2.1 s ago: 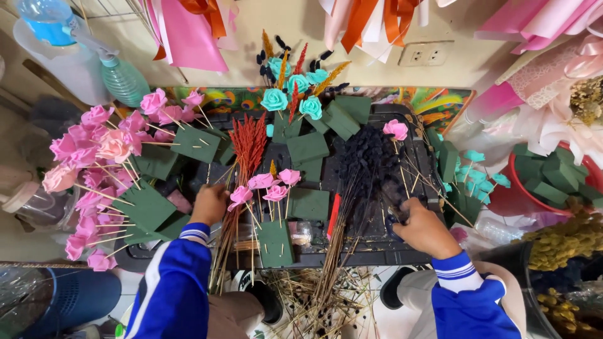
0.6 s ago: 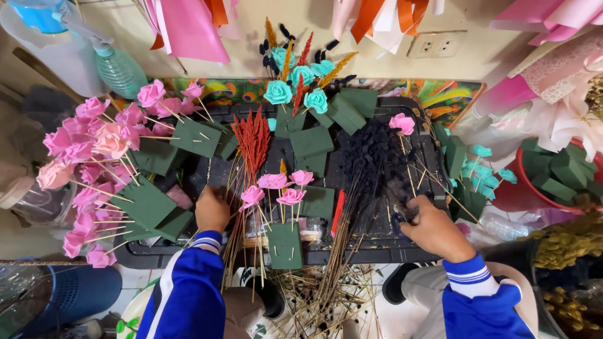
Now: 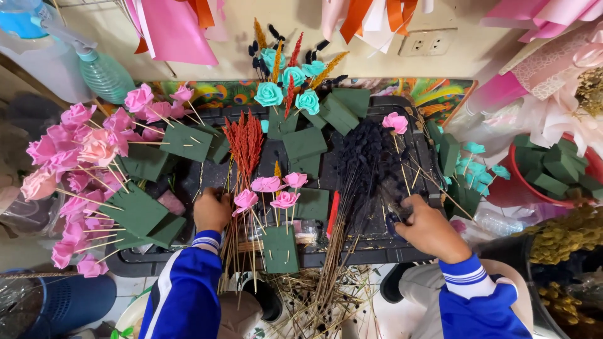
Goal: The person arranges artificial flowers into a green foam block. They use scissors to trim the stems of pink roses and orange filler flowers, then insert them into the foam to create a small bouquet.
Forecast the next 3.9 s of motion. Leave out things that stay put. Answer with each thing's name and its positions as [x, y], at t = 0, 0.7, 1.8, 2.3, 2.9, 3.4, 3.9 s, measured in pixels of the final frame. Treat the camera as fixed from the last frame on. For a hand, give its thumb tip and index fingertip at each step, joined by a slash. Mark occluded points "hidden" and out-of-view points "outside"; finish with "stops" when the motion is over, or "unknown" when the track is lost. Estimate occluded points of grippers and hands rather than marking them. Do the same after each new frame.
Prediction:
pair of orange-yellow dried stems: hidden hidden [196, 179] [174, 167] [244, 129] [253, 126] [253, 126]
left hand: [227, 195]/[218, 194] [230, 193]/[219, 198] [160, 222]/[155, 225] [145, 240]/[143, 242] [235, 162]/[229, 168] [226, 203]/[224, 199] [233, 201]/[228, 201]

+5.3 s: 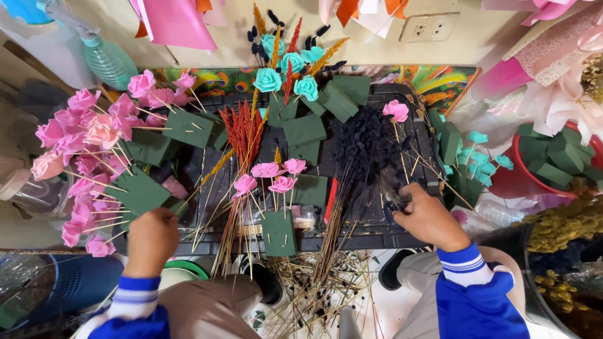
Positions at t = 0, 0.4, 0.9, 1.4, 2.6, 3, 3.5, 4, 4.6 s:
dark-handled scissors: [392, 200] [389, 201] [389, 199] [389, 197] [315, 262] [312, 261] [343, 210] [383, 207] [372, 203]
single orange-yellow dried stem: [209, 175] [205, 158] [228, 102] [243, 193] [264, 193] [264, 193] [261, 199] stops
left hand: [175, 217]/[174, 216] [205, 247]/[208, 240] [242, 213]/[243, 204] [280, 260]/[280, 256] [286, 259]/[286, 254] [286, 257]/[287, 254] [294, 266]/[294, 267] [275, 248]/[264, 249] [286, 245]/[275, 245]
right hand: [396, 214]/[405, 193] [394, 215]/[401, 194] [398, 215]/[402, 195] [390, 223]/[395, 198] [320, 272]/[323, 261] [319, 269]/[317, 259] [355, 224]/[352, 208] [386, 222]/[394, 215] [367, 213]/[376, 204]

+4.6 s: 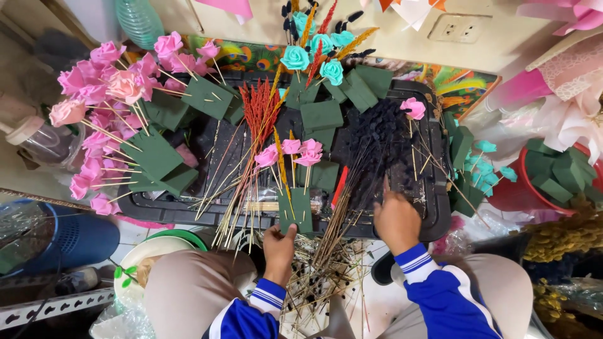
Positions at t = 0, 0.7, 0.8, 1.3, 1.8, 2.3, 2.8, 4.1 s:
green foam block with pink roses: [295, 205] [296, 204] [298, 204] [310, 208] stops
dark-handled scissors: [386, 191] [386, 210] stops
single orange-yellow dried stem: [284, 171] [291, 160] [293, 160] [340, 173] [330, 172] [330, 179] [328, 178] [323, 187]
left hand: [292, 226]/[279, 225] [304, 228]/[293, 220] [307, 229]/[297, 211] [313, 227]/[311, 211] stops
right hand: [376, 204]/[385, 196] [308, 209]/[309, 209] [311, 209]/[313, 210] [325, 205]/[328, 203] [324, 207]/[324, 205] [324, 207]/[324, 205] [325, 209]/[321, 207] [324, 212]/[320, 208]

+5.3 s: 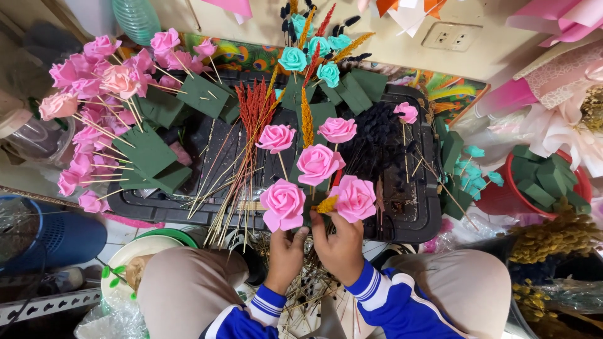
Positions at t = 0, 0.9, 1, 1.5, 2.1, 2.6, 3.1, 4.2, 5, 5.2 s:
green foam block with pink roses: [305, 212] [305, 213] [305, 213] [306, 212] [305, 211] [305, 211] [306, 210] [301, 202] [281, 181] [286, 180]
single orange-yellow dried stem: [326, 205] [317, 196] [321, 199] [322, 200] [322, 197] [321, 194] [322, 192] [271, 169] [267, 127] [278, 126]
left hand: [307, 227]/[307, 219] [307, 228]/[304, 213] [307, 228]/[304, 211] [306, 228]/[305, 215] [307, 229]/[302, 210] [307, 230]/[302, 210] [308, 230]/[305, 209] [299, 220]/[301, 197] [258, 173]/[283, 160] [262, 175]/[288, 164]
right hand: [312, 212]/[312, 209] [316, 213]/[313, 207] [316, 213]/[312, 208] [315, 212]/[313, 205] [313, 213]/[312, 210] [317, 212]/[315, 209] [319, 213]/[319, 206] [314, 218]/[317, 200] [375, 232]/[389, 223] [373, 230]/[389, 221]

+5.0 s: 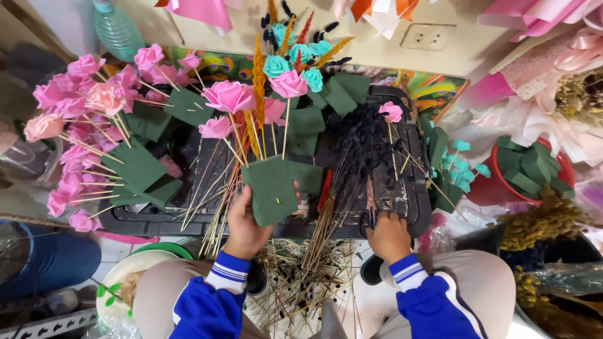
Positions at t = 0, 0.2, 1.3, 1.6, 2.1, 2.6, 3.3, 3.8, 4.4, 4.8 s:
green foam block with pink roses: [270, 186] [275, 186] [276, 187] [275, 190] [277, 193] [277, 194] [269, 192] [276, 191] [290, 197] [289, 200]
dark-handled scissors: [371, 206] [371, 204] [341, 228] [328, 226] [327, 226] [333, 228] [372, 208] stops
single orange-yellow dried stem: [253, 135] [263, 133] [259, 141] [258, 143] [263, 143] [263, 146] [238, 164] [264, 171] [290, 168] [292, 165]
left hand: [246, 180]/[271, 166] [250, 181]/[276, 169] [250, 184]/[285, 171] [250, 185]/[284, 172] [253, 188]/[288, 174] [253, 190]/[284, 175] [301, 205]/[249, 190] [286, 204]/[255, 188] [295, 211]/[274, 195] [294, 211]/[272, 196]
right hand: [368, 230]/[381, 220] [366, 229]/[381, 218] [352, 247]/[354, 219] [340, 243]/[342, 218] [339, 242]/[340, 217] [343, 246]/[341, 222] [368, 227]/[381, 216] [365, 226]/[376, 214] [362, 220]/[367, 211] [368, 230]/[378, 218]

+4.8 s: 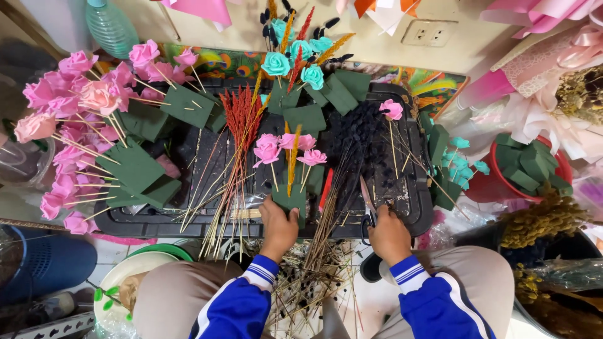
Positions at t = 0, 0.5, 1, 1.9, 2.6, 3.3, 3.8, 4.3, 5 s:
single orange-yellow dried stem: [292, 164] [282, 165] stops
left hand: [296, 211]/[273, 196] [294, 214]/[267, 197] [290, 216]/[264, 199] [224, 175]/[215, 173] [234, 178]/[225, 176] [240, 181]/[230, 177] [226, 176]/[220, 175] [223, 180]/[218, 180] [229, 180]/[215, 180]

